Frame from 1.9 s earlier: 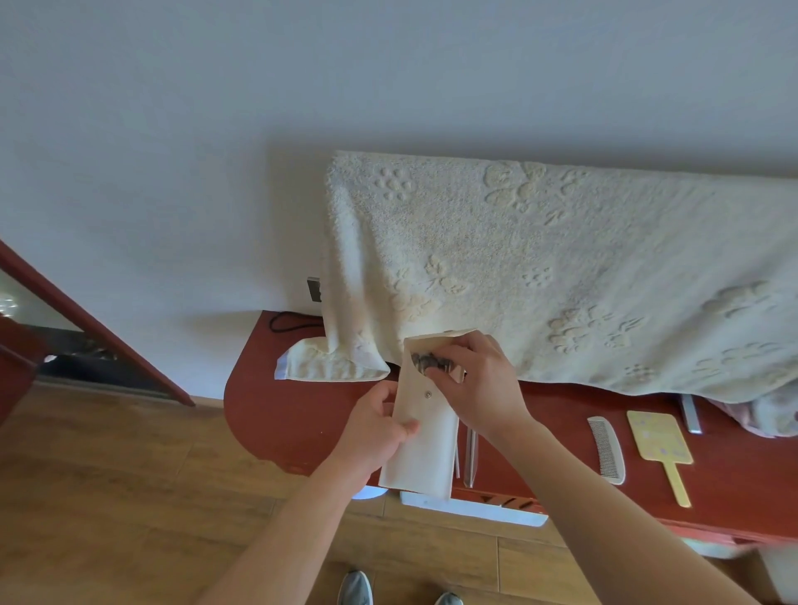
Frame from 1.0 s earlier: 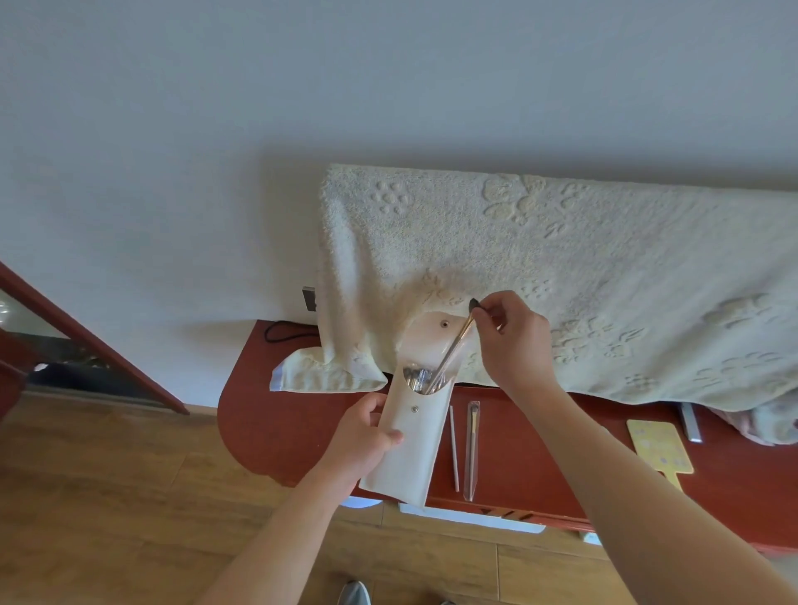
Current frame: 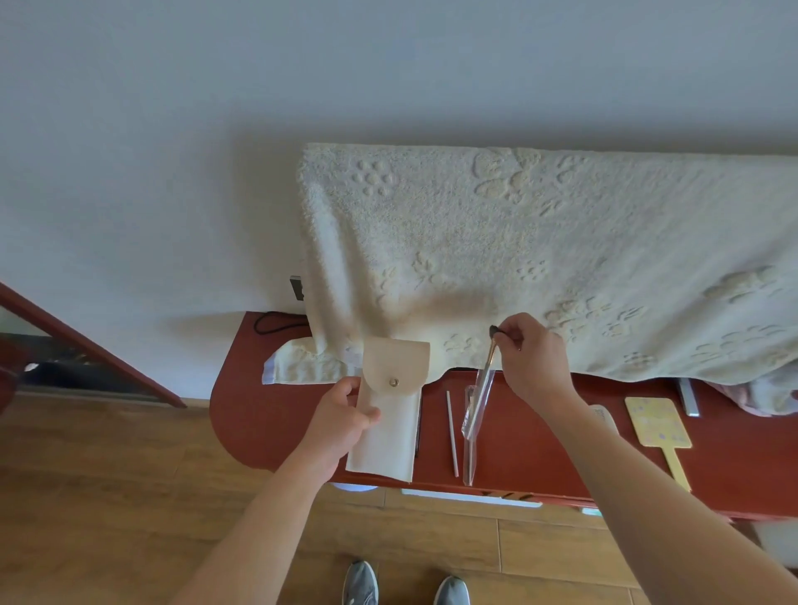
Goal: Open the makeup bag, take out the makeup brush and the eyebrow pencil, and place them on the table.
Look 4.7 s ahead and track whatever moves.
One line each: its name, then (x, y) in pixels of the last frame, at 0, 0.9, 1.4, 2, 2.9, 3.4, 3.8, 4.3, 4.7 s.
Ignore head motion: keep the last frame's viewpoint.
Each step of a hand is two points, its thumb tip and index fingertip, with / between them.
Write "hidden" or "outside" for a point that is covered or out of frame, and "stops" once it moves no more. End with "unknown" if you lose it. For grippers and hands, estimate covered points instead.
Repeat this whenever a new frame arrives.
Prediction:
cream makeup pouch with snap flap: (388, 409) (400, 411) (392, 415) (386, 408) (366, 417) (375, 415) (374, 415) (359, 414) (359, 414)
dark-tipped makeup brush in clear sleeve: (480, 382) (508, 414) (502, 417) (496, 413) (489, 430) (491, 427) (490, 426) (482, 422) (482, 422)
left hand: (379, 413)/(377, 387) (396, 379)/(390, 373) (390, 383)/(386, 380) (391, 379)/(381, 370) (364, 397)/(357, 401) (369, 398)/(362, 410) (370, 396)/(356, 412) (371, 404)/(340, 386) (369, 420)/(356, 392)
right hand: (501, 333)/(501, 337) (512, 366)/(511, 368) (506, 375)/(503, 374) (503, 371)/(500, 370) (495, 396)/(492, 394) (495, 394)/(495, 393) (493, 392)/(496, 386) (471, 390)/(475, 377) (420, 416)/(432, 407)

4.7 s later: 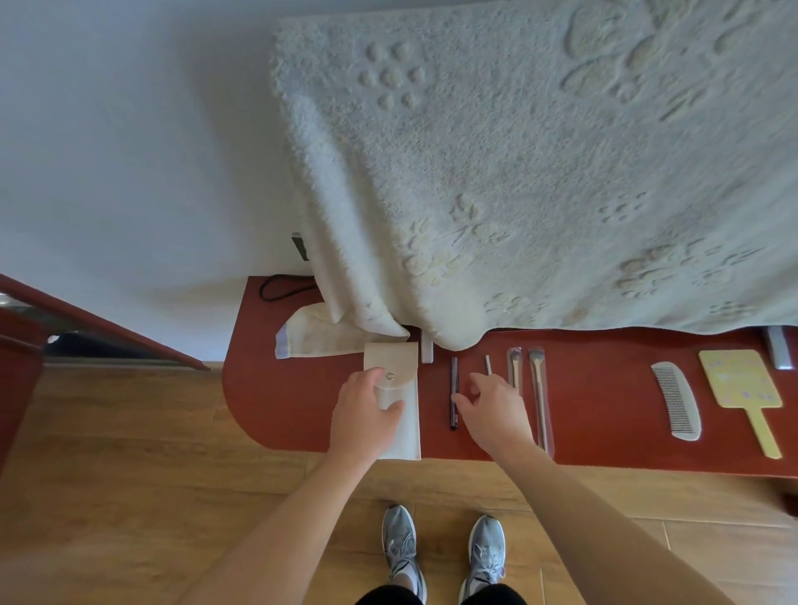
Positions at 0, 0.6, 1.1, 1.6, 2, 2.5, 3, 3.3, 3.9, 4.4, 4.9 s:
black makeup pen: (454, 393) (451, 388) (461, 393) (460, 391) (451, 410) (466, 396) (461, 402) stops
short black pen cap: hidden hidden hidden hidden (416, 334) (427, 373) (435, 412) (436, 415) (441, 428) stops
thin white eyebrow pencil: (489, 367) (489, 367) (489, 367) (489, 367) (489, 367) (489, 367) (489, 367) (489, 367) (491, 381) (481, 388) (482, 397)
left hand: (399, 397)/(381, 365) (420, 382)/(413, 361) (460, 363)/(457, 362) (451, 354)/(450, 362) (423, 337)/(429, 357) (427, 376)/(427, 372) (440, 415)/(434, 402) (446, 417)/(436, 402) (446, 402)/(436, 389) (465, 370)/(453, 357) (474, 368)/(476, 363)
right hand: (457, 389)/(469, 376) (449, 398)/(452, 388) (461, 406)/(466, 397) (461, 401)/(461, 406) (460, 424)/(458, 426) (464, 406)/(467, 405) (458, 408)/(465, 404) (459, 407)/(466, 400) (497, 398)/(491, 394) (484, 400)/(474, 397) (483, 410)/(472, 404)

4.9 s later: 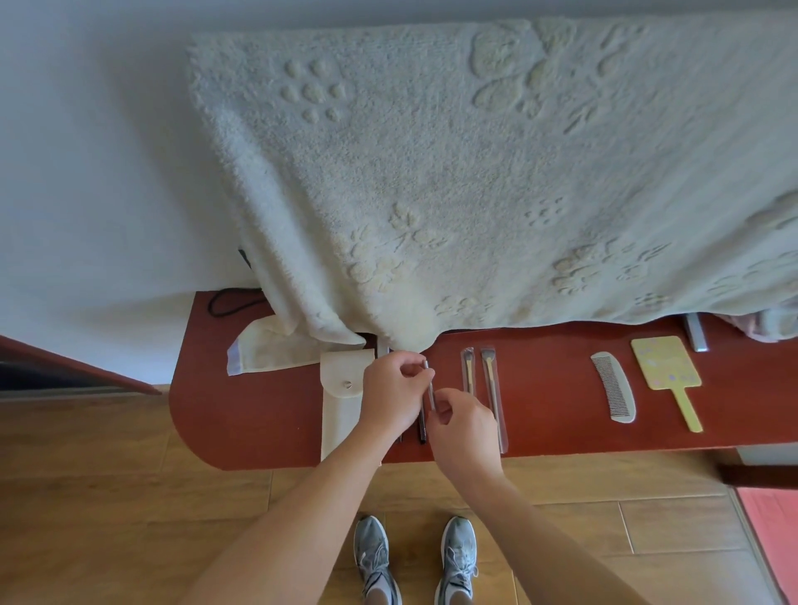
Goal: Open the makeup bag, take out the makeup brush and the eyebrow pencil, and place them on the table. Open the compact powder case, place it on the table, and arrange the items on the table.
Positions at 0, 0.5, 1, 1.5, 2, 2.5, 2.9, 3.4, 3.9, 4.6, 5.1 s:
thin white eyebrow pencil: (431, 397) (428, 410) (432, 426) (442, 406) (444, 393) (441, 397) (441, 398) (441, 408) stops
small white pencil cap: hidden hidden (384, 332) (398, 378) (400, 384) (398, 388) (399, 386) (398, 396) stops
left hand: (428, 370)/(430, 365) (423, 378)/(424, 370) (388, 334)/(386, 324) (394, 381)/(397, 366) (399, 386)/(402, 374) (401, 387)/(399, 373) (405, 388)/(399, 372) (398, 367)/(391, 345) (388, 368)/(382, 342) (448, 543)/(447, 468) outside/(650, 599)
right hand: (439, 410)/(429, 405) (439, 426)/(430, 426) (444, 441)/(435, 446) (449, 416)/(441, 415) (453, 398)/(451, 405) (447, 398)/(443, 403) (444, 392)/(441, 394) (437, 379)/(448, 360) (462, 387)/(476, 368) outside outside

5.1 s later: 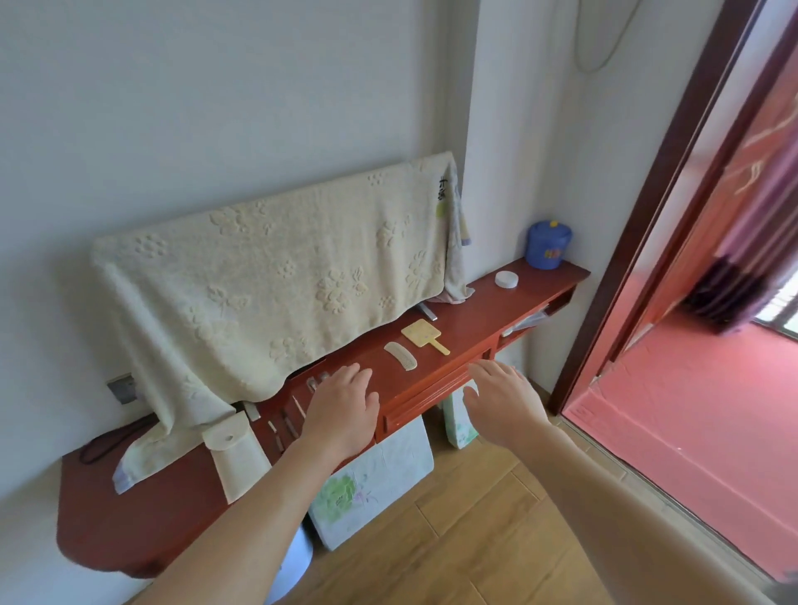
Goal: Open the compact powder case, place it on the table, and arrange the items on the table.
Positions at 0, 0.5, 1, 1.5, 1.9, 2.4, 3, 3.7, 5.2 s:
left hand: (373, 386)/(367, 363) (465, 344)/(460, 327) (540, 305)/(527, 291) (543, 267)/(533, 258) (541, 249)/(532, 245) (530, 241)/(516, 238) (510, 265)/(494, 260) (515, 288)/(496, 285) (515, 286)/(498, 284)
right hand: (464, 382)/(463, 371) (546, 370)/(548, 374) (614, 320)/(614, 334) (609, 266)/(602, 268) (591, 245)/(588, 247) (555, 236)/(545, 232) (524, 258)/(512, 253) (520, 283)/(505, 275) (508, 259)/(503, 269)

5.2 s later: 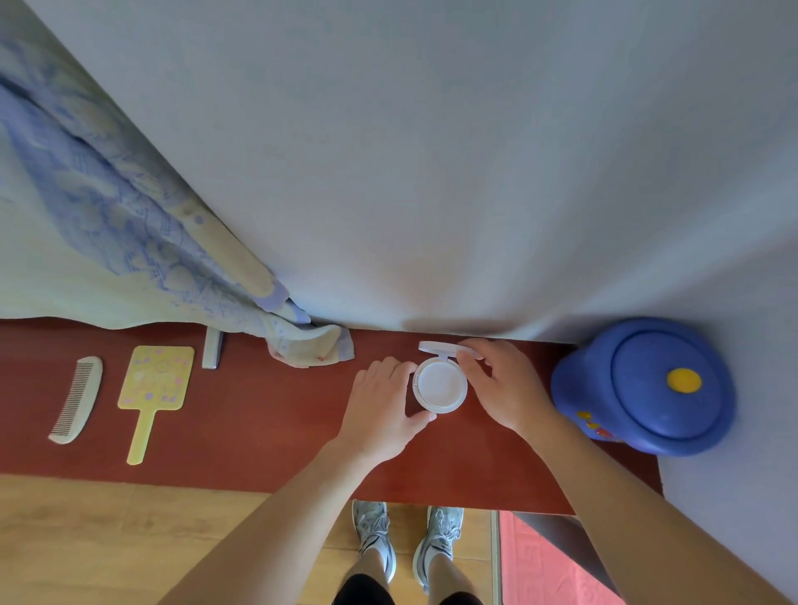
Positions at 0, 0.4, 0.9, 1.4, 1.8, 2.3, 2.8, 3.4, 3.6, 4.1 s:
left hand: (434, 410)/(414, 373) (434, 410)/(414, 373) (435, 410)/(414, 372) (419, 413)/(394, 355) (376, 400)/(357, 345) (327, 496)/(321, 440) (182, 593)/(197, 504) outside outside outside
right hand: (462, 353)/(454, 352) (463, 339)/(458, 350) (465, 344)/(463, 340) (480, 383)/(495, 346) (477, 404)/(491, 366) (491, 507)/(498, 462) outside/(407, 561) outside/(116, 595) outside/(39, 558) outside

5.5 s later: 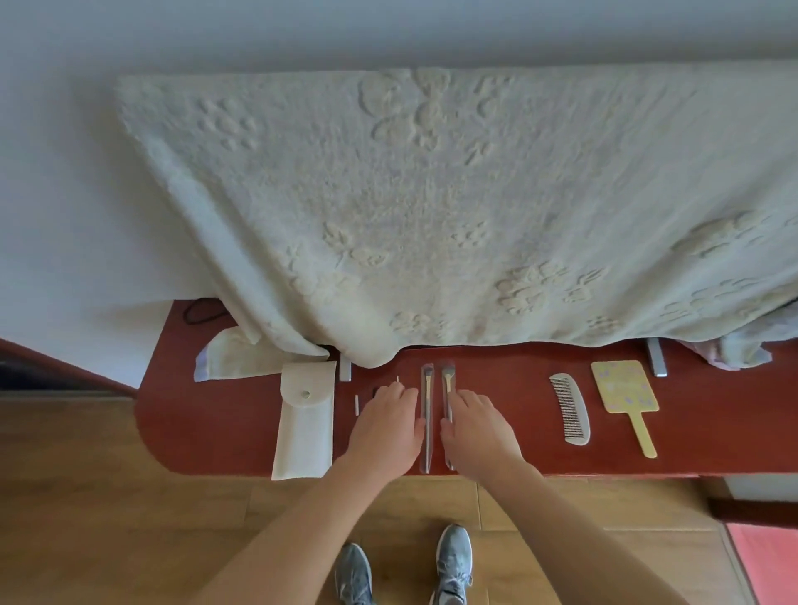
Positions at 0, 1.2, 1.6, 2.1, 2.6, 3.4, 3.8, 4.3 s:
dark-tipped makeup brush in clear sleeve: (449, 405) (459, 405) (472, 405) (478, 406) stops
makeup brush in clear sleeve: (426, 417) (435, 409) (451, 406) (460, 404) (465, 402) (471, 398) (462, 389) (462, 389)
left hand: (425, 411)/(419, 390) (434, 412)/(434, 403) (451, 410)/(451, 401) (459, 409)/(458, 400) (465, 411)/(462, 401) (471, 409)/(467, 402) (458, 405)/(448, 386) (396, 407)/(389, 385)
right hand: (445, 414)/(446, 406) (459, 418)/(457, 405) (472, 410)/(468, 396) (480, 412)/(475, 400) (483, 412)/(478, 398) (482, 409)/(477, 403) (478, 407)/(476, 405) (431, 410)/(435, 401)

